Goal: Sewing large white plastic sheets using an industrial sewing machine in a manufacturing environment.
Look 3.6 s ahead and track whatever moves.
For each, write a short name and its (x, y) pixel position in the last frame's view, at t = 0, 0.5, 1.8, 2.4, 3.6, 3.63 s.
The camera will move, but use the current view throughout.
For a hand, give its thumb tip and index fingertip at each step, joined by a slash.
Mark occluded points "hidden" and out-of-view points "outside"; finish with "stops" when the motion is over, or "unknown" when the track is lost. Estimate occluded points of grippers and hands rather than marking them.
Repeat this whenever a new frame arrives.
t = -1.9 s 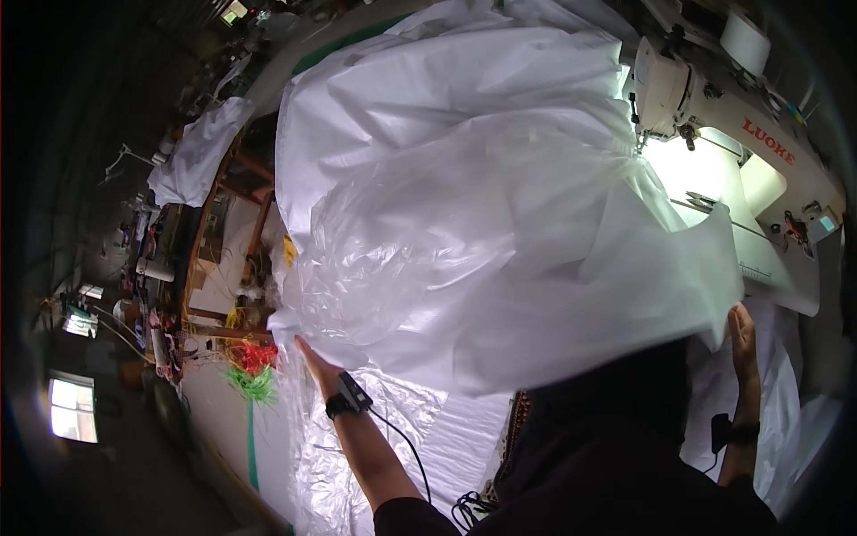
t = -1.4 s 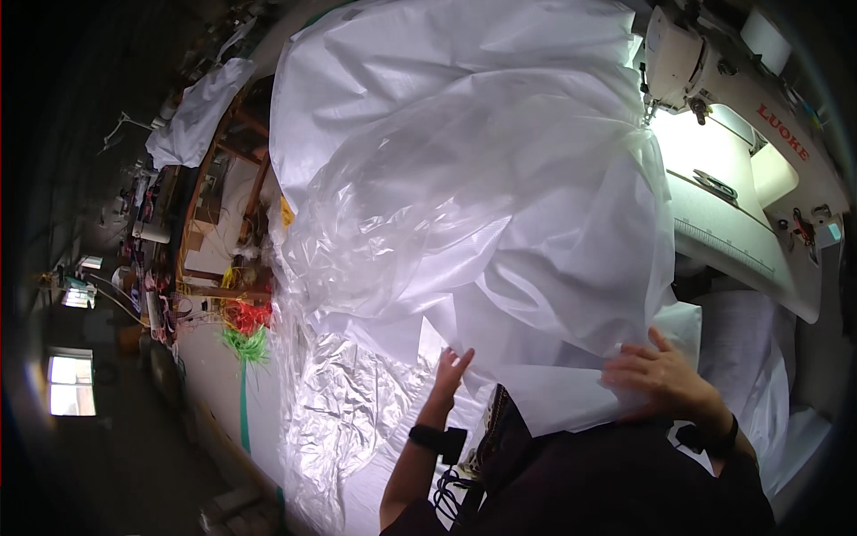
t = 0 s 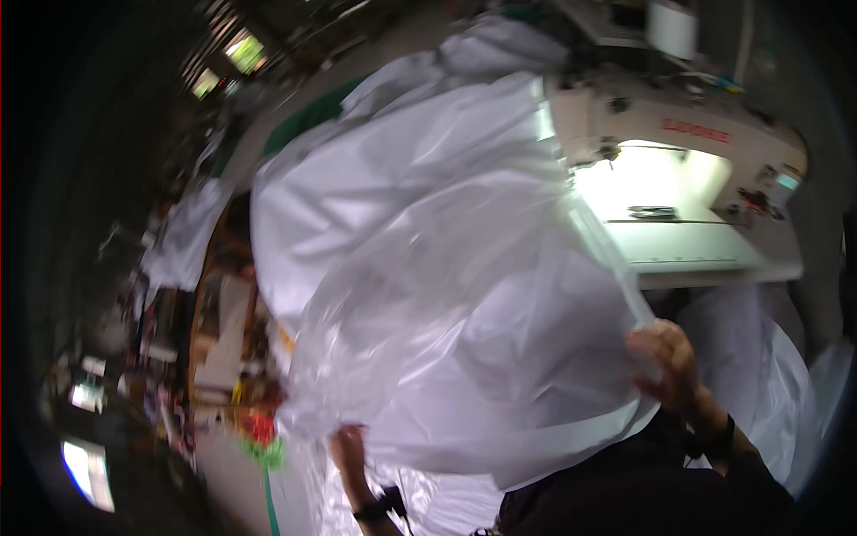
large white plastic sheet with clear film layer: (449, 288) (439, 230) (422, 290) (468, 274) (490, 268) (488, 265)
left hand: (365, 425)/(368, 425) (385, 232)/(360, 224) (248, 434)/(233, 429) (394, 336)/(395, 333) (619, 404)/(619, 402) (621, 404)/(622, 401)
right hand: (626, 389)/(631, 352) (567, 397)/(554, 392) (633, 344)/(647, 310) (509, 334)/(495, 337) (621, 356)/(624, 324) (619, 354)/(622, 321)

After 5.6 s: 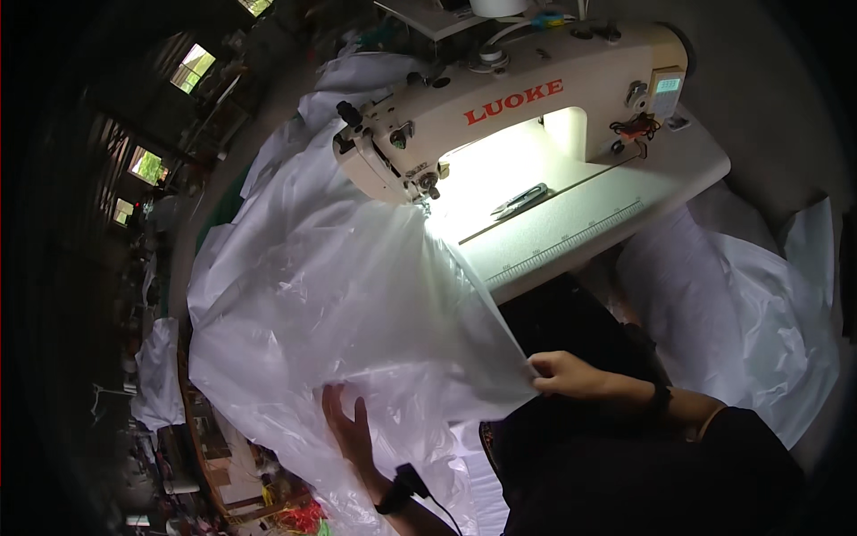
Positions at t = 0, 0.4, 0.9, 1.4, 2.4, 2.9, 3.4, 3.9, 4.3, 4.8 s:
large white plastic sheet with clear film layer: (348, 322) (359, 324) (358, 322) (356, 324) (334, 303) (333, 324) (344, 331) (346, 329) (340, 331) (341, 336)
left hand: (357, 397)/(339, 383) (327, 382)/(296, 364) (324, 384)/(298, 364) (323, 387)/(302, 378) (262, 301)/(244, 282) (431, 379)/(399, 346) (553, 388)/(549, 382) (516, 385)/(510, 383) (517, 379)/(515, 377) (523, 379)/(514, 377)
right hand: (527, 387)/(515, 371) (592, 343)/(583, 327) (541, 381)/(542, 380) (525, 346)/(523, 308) (468, 295)/(457, 258) (528, 354)/(521, 342) (528, 342)/(526, 316) (535, 343)/(529, 324) (538, 346)/(530, 327) (545, 344)/(535, 323)

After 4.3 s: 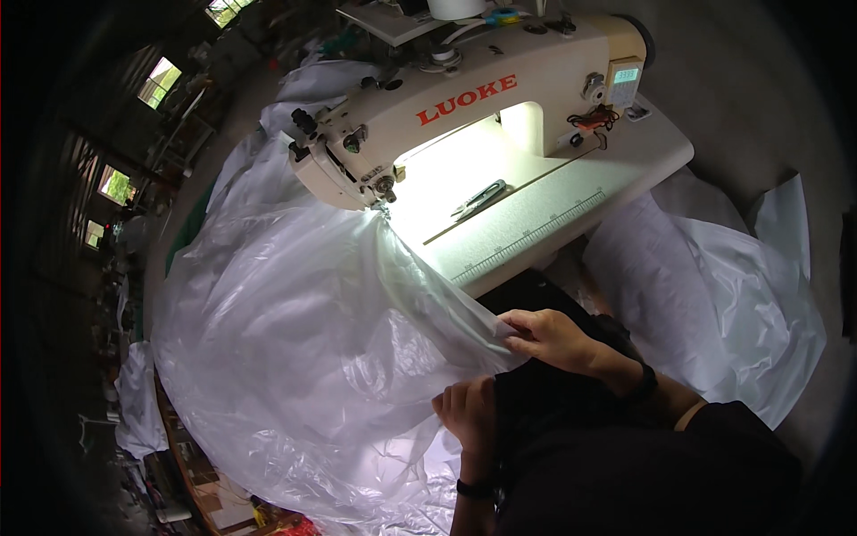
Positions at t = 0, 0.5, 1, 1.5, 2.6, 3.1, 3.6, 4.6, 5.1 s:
large white plastic sheet with clear film layer: (308, 342) (309, 348) (311, 344) (301, 341) (258, 328) (256, 323) (256, 318) stops
left hand: (490, 378)/(488, 377) (496, 377)/(487, 377) (522, 374)/(522, 375) (433, 396)/(426, 377) (387, 377)/(383, 357) (395, 265)/(393, 245) (403, 253)/(394, 240) (397, 236)/(391, 233) (388, 230)/(380, 231)
right hand: (507, 343)/(498, 325) (514, 341)/(503, 321) (512, 342)/(503, 316) (513, 351)/(491, 323) (429, 263)/(422, 258) (424, 249)/(410, 245) (407, 234)/(406, 230) (399, 225)/(414, 221) (408, 224)/(411, 221)

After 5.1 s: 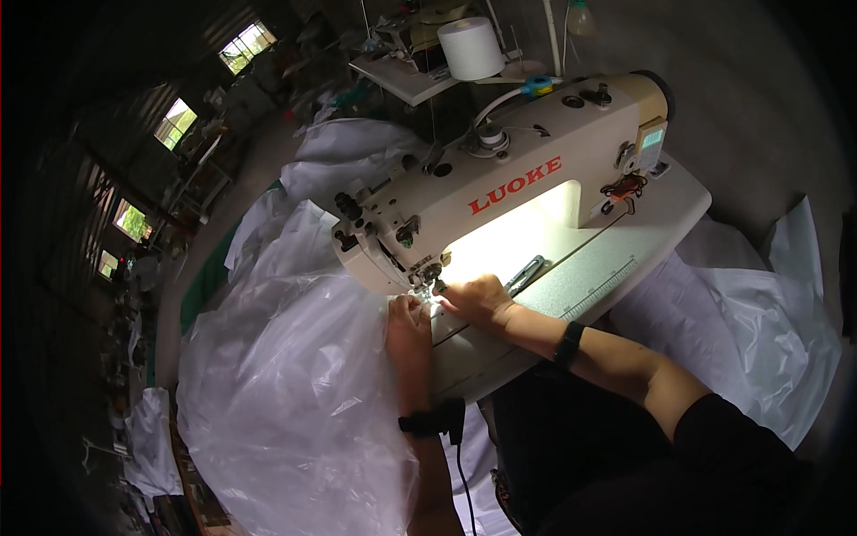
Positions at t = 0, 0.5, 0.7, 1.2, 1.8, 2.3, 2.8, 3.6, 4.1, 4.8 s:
large white plastic sheet with clear film layer: (295, 389) (294, 388) (293, 388) (295, 396) (306, 397) (333, 422) (370, 431) (378, 441) (373, 414) (340, 435)
left hand: (426, 306)/(417, 307) (421, 300)/(413, 301) (420, 299)/(412, 301) (430, 314)/(410, 297) (279, 459)/(256, 453) outside (362, 435)/(331, 418) (579, 479)/(582, 474) (380, 399)/(354, 380) (282, 480)/(232, 484)
right hand: (445, 299)/(448, 296) (454, 298)/(452, 299) (453, 296)/(452, 297) (449, 298)/(446, 297) (440, 435)/(431, 436) (492, 492)/(482, 488) (572, 478)/(567, 479) (531, 429)/(522, 388) (504, 412)/(486, 383) (519, 459)/(497, 445)

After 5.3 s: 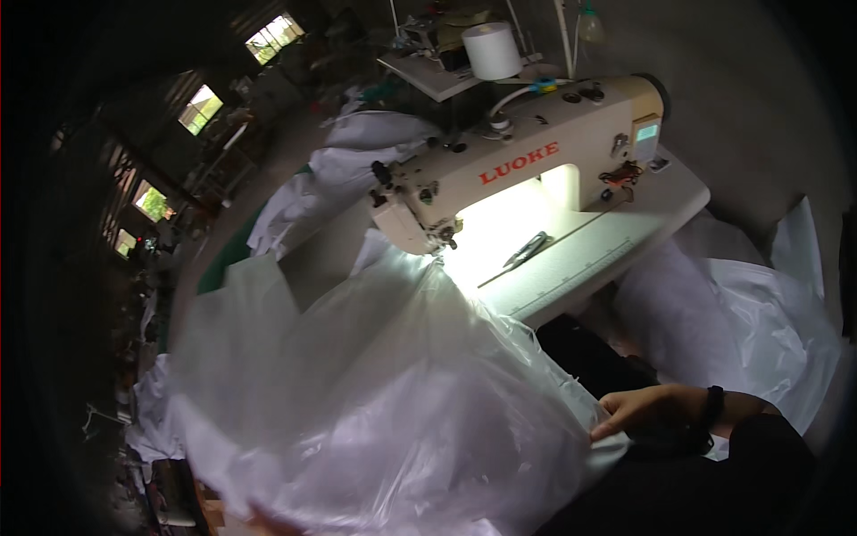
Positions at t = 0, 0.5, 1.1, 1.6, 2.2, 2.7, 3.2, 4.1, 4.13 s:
large white plastic sheet with clear film layer: (382, 402) (410, 401) (413, 401) (408, 392) (392, 390) (388, 380) stops
left hand: (288, 429)/(251, 436) (349, 426)/(318, 408) (533, 431)/(530, 429) (513, 444)/(512, 443) (439, 449)/(442, 449) (332, 439)/(339, 440) (344, 395)/(344, 402) (444, 422)/(433, 417) (461, 423)/(455, 422)
right hand: (591, 436)/(577, 441) (567, 420)/(557, 429) (568, 407)/(558, 402) (566, 395)/(547, 363) (551, 414)/(528, 386) (501, 371)/(484, 341) (487, 377)/(481, 347) (551, 397)/(549, 394) (549, 397)/(549, 396)

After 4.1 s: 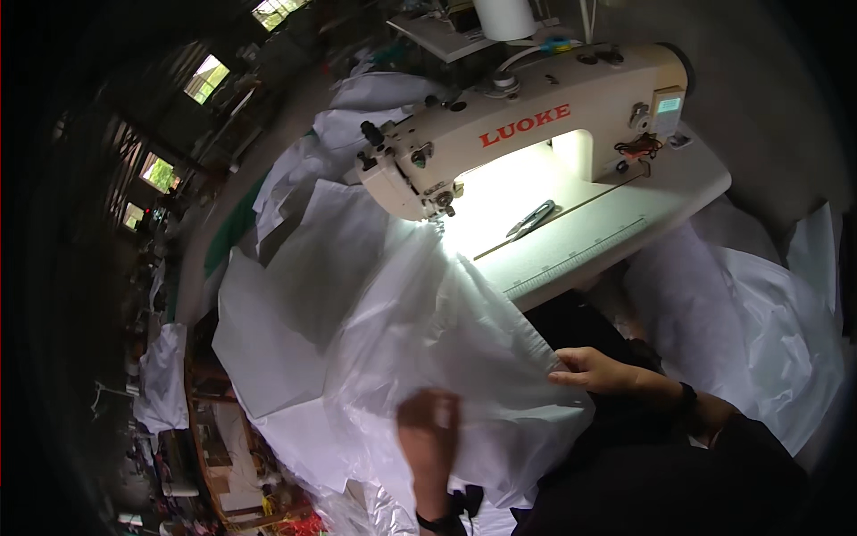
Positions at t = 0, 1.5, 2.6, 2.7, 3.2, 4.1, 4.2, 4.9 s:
large white plastic sheet with clear film layer: (382, 355) (363, 334) (376, 353) (377, 351) (356, 345) (345, 341) (338, 341) (314, 291)
left hand: (453, 402)/(447, 400) (323, 287)/(304, 284) (562, 478)/(567, 466) (543, 489)/(549, 480) (299, 461)/(298, 443) (276, 444)/(254, 446) (239, 421)/(216, 423) (243, 345)/(227, 334)
right hand: (548, 380)/(548, 377) (478, 310)/(477, 275) (542, 358)/(539, 320) (545, 356)/(541, 320) (528, 375)/(506, 349) (512, 356)/(492, 331) (513, 355)/(495, 328) (462, 275)/(453, 253)

